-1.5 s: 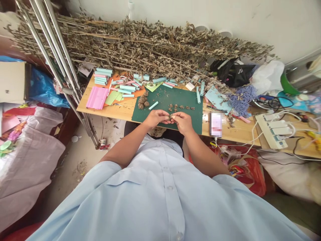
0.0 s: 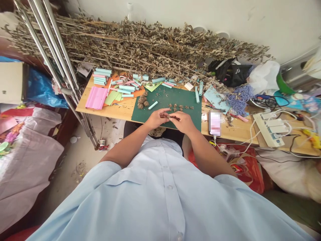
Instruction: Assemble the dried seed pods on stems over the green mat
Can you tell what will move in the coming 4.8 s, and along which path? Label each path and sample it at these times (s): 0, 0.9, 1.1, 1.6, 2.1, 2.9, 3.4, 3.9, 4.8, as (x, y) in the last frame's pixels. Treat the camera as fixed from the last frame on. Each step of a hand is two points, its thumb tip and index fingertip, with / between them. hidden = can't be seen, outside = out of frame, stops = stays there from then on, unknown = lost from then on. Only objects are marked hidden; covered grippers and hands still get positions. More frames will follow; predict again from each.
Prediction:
left hand: (170, 121)/(171, 110) (171, 118)/(170, 115) (171, 118)/(170, 116) (170, 117)/(169, 117) (171, 118)/(170, 114) (169, 118)/(169, 117) (169, 118)/(169, 116) (170, 119)/(169, 117) (170, 116)/(169, 114)
right hand: (170, 118)/(168, 116) (171, 118)/(169, 117) (171, 118)/(169, 117) (170, 117)/(169, 117) (170, 114)/(170, 114) (172, 117)/(172, 116) (190, 111)/(188, 111) (190, 111)/(185, 110) (169, 119)/(168, 114)

